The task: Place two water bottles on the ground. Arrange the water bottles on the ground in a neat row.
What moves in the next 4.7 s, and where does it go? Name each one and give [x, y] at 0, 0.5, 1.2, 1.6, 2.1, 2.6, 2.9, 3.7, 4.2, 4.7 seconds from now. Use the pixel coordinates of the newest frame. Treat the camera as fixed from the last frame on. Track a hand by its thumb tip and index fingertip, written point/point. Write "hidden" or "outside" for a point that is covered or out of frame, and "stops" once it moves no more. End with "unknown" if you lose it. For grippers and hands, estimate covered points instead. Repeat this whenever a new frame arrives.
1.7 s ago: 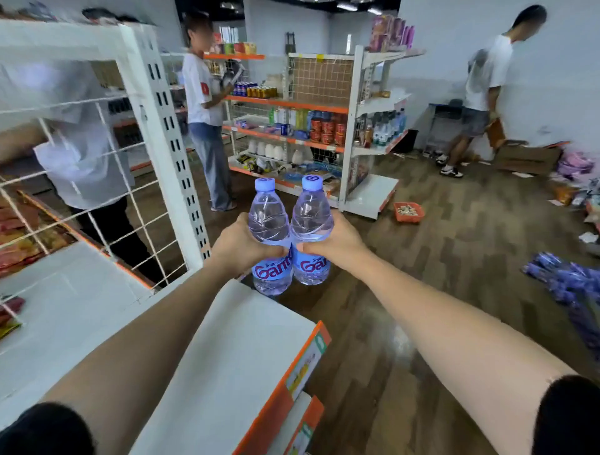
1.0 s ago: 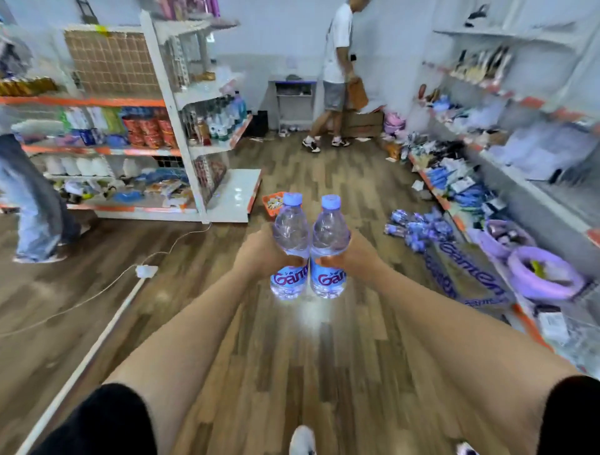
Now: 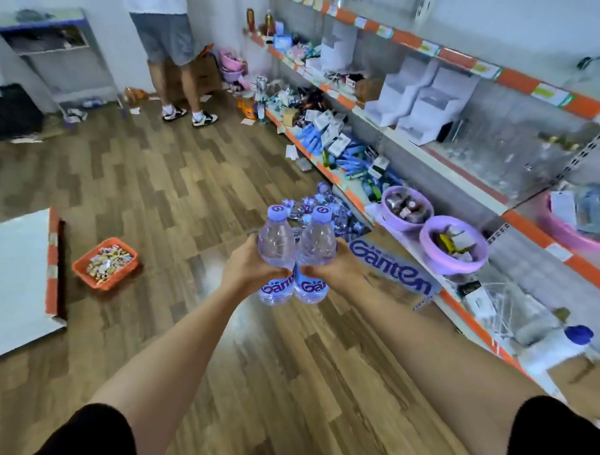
Ganten water bottle: [276, 255] [303, 181] [342, 208] [338, 246] [337, 260] stops
Ganten water bottle: [315, 255] [327, 204] [355, 220] [346, 258] [345, 269] stops
left hand: [291, 272]/[273, 245] [305, 193]/[305, 181] [337, 216]/[342, 210] [335, 254]/[338, 246] [333, 267]/[338, 257] [333, 270]/[337, 260] [332, 271]/[338, 260] [338, 228]/[347, 222] [349, 222]/[359, 219] [359, 232]/[369, 225]
right hand: [301, 267]/[305, 254] [315, 204]/[334, 205] [345, 219]/[360, 223] [337, 258]/[351, 260] [335, 269]/[349, 270] [336, 273]/[351, 275] [336, 264]/[354, 272] [340, 230]/[350, 230] [352, 231]/[358, 234] [361, 234]/[372, 237]

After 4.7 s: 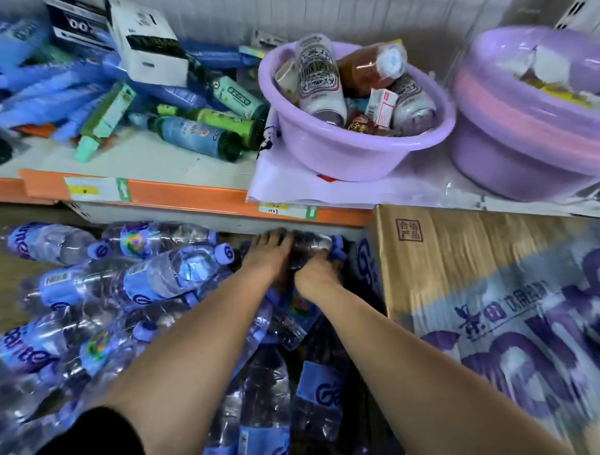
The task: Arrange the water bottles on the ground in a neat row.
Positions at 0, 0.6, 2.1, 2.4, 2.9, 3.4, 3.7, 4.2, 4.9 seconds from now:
Ganten water bottle: [298, 246] [290, 255] [265, 284] [272, 274] [293, 289] [285, 291] [284, 298] [289, 268] [292, 276]
Ganten water bottle: [298, 310] [304, 292] [316, 301] [315, 294] [329, 277] [327, 279] [331, 277] stops
left hand: [290, 271]/[290, 228] [278, 273]/[282, 234] [285, 285]/[276, 255] [294, 283]/[287, 223] [323, 226]/[301, 231] [294, 221]/[282, 220] [290, 270]/[303, 245] [319, 227]/[293, 214] [305, 228]/[296, 201]
right hand: [304, 272]/[329, 247] [302, 250]/[328, 229] [325, 260]/[323, 258] [325, 253]/[318, 250] [337, 242]/[326, 226] [332, 249]/[324, 236] [334, 239]/[330, 221] [340, 228]/[340, 211] [344, 228]/[340, 210]

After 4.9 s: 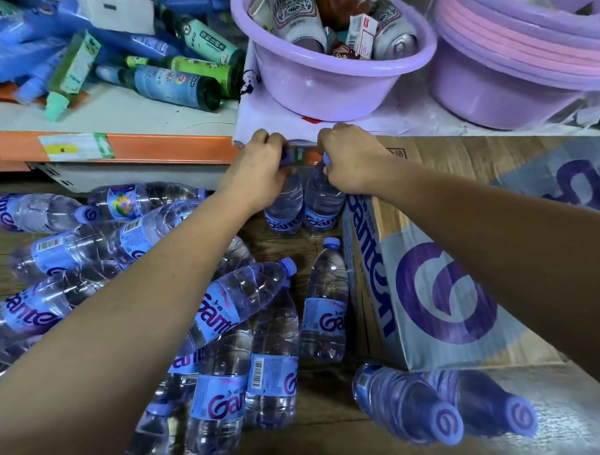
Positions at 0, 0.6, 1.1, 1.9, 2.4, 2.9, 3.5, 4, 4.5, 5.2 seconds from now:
Ganten water bottle: [323, 199] [320, 200] [322, 201] [329, 186] stops
Ganten water bottle: [234, 302] [234, 302] [234, 302] [234, 302] [228, 292] [240, 258] [276, 240] [287, 245] [285, 244] [282, 231]
Ganten water bottle: [325, 303] [325, 303] [325, 303] [325, 303] [325, 303] [328, 315] [332, 305] [332, 251] [329, 243] [335, 230]
left hand: [293, 167]/[281, 143] [303, 164]/[282, 146] [301, 166]/[283, 150] [291, 234]/[281, 238] [289, 252]/[285, 244] [270, 222]/[273, 205] [286, 214]/[280, 182] [301, 212]/[288, 190] [299, 219]/[289, 189] [242, 264]/[242, 255]
right hand: [331, 163]/[326, 148] [329, 169]/[325, 154] [333, 165]/[325, 149] [315, 195]/[308, 189] [326, 256]/[324, 256] [341, 268]/[337, 261] [329, 262]/[336, 259] [321, 221]/[333, 209] [330, 206]/[332, 197] [289, 194]/[293, 176]

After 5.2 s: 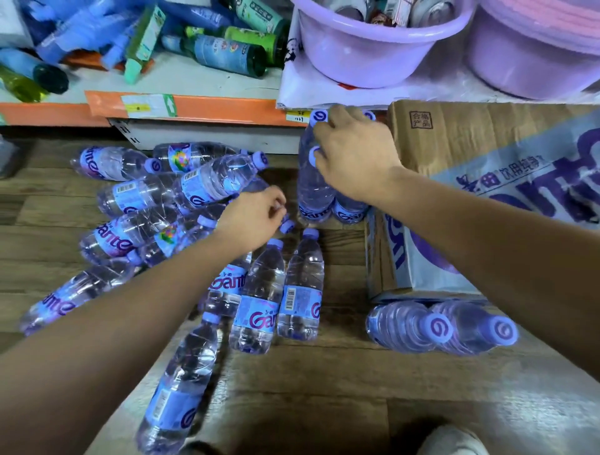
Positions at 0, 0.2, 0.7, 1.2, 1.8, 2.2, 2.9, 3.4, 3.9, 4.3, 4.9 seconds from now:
Ganten water bottle: [259, 300] [259, 300] [260, 302] [250, 310] [285, 281] [312, 242] [318, 236] [312, 216] stops
Ganten water bottle: [302, 287] [302, 287] [302, 292] [298, 293] [336, 262] [357, 241] [358, 235] [359, 221] stops
Ganten water bottle: [218, 180] [218, 180] [218, 180] [218, 180] [218, 180] [218, 180] [218, 180] [218, 180] [218, 180] [212, 181] [216, 166]
left hand: [281, 207]/[281, 201] [274, 230]/[261, 233] [290, 246]/[276, 245] [282, 263]/[272, 258] [301, 248]/[295, 235] [315, 218]/[310, 205] [325, 214]/[322, 190] [291, 182]/[289, 142] [248, 182]/[243, 139] [255, 175]/[251, 135] [223, 144]/[212, 118]
right hand: [325, 145]/[329, 131] [297, 203]/[307, 201] [306, 237]/[305, 230] [297, 245]/[299, 239] [317, 239]/[325, 233] [342, 218]/[357, 205] [363, 212]/[369, 214] [290, 188]/[296, 134] [252, 199]/[259, 147] [259, 211]/[276, 163] [271, 229]/[278, 178]

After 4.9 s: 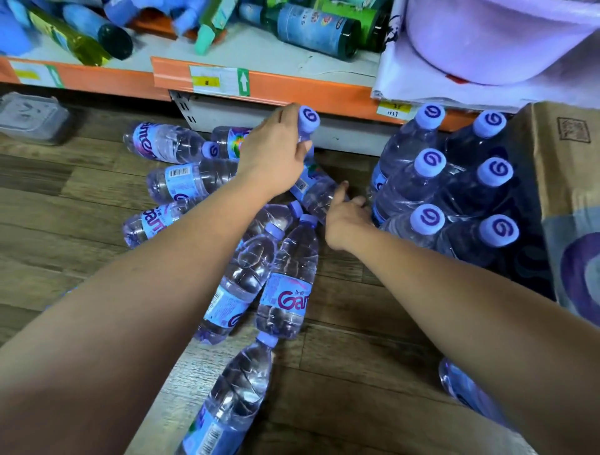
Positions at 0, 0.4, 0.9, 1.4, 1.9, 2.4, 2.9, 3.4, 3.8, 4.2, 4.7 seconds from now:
Ganten water bottle: [286, 159] [262, 159] [271, 181] [418, 288] [430, 338] [421, 337] [413, 317] [407, 313] [399, 301] [394, 297] [394, 297]
Ganten water bottle: [319, 194] [306, 183] [325, 196] [438, 288] [461, 308] [464, 309] [457, 311] [458, 316] [457, 312] [452, 311] [452, 311]
left hand: [305, 133]/[294, 101] [264, 109]/[246, 92] [296, 93]/[249, 73] [415, 164]/[367, 142] [448, 288]/[443, 250] [417, 300]/[428, 302] [426, 293]/[438, 276] [426, 296]/[432, 283] [428, 308]/[436, 258] [340, 231]/[329, 185] [300, 245]/[306, 196]
right hand: [335, 239]/[349, 180] [325, 201]/[332, 171] [326, 116]/[334, 118] [445, 209]/[461, 205] [475, 289]/[486, 273] [479, 302]/[480, 276] [463, 323]/[464, 276] [469, 310]/[499, 292] [456, 312]/[481, 278] [382, 212]/[407, 225] [333, 232]/[342, 225]

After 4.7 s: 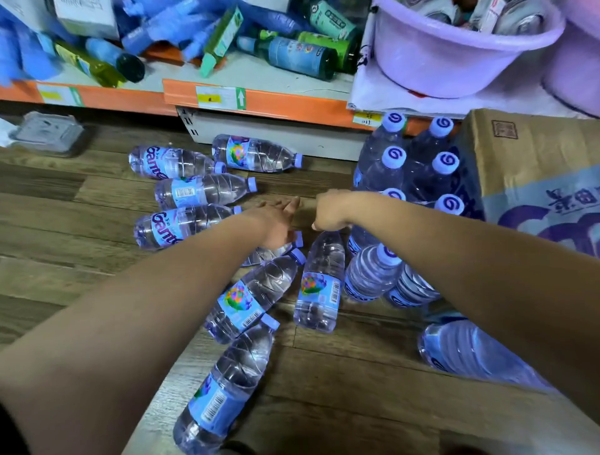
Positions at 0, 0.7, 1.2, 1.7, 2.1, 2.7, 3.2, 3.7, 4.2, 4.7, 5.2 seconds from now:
Ganten water bottle: [321, 281] [320, 283] [301, 294] [321, 236] [332, 184] [338, 155] [347, 150] [347, 140] [343, 133] stops
Ganten water bottle: [270, 251] [270, 245] [236, 229] [281, 189] [283, 161] [302, 181] [326, 181] [337, 187] [338, 185] [335, 190] [335, 190]
left hand: [291, 233]/[295, 192] [297, 252]/[299, 230] [262, 190]/[261, 192] [289, 142]/[269, 151] [290, 112]/[291, 119] [312, 163]/[315, 146] [334, 158]/[339, 144] [340, 157]/[350, 139] [343, 164]/[337, 131] [249, 197]/[238, 162] [254, 193]/[249, 166]
right hand: [318, 218]/[326, 215] [316, 237]/[324, 241] [293, 245]/[296, 240] [314, 197]/[308, 199] [325, 157]/[325, 154] [335, 125]/[349, 112] [341, 115]/[351, 105] [340, 110]/[355, 108] [334, 104]/[347, 99] [262, 165]/[280, 137] [261, 173]/[276, 144]

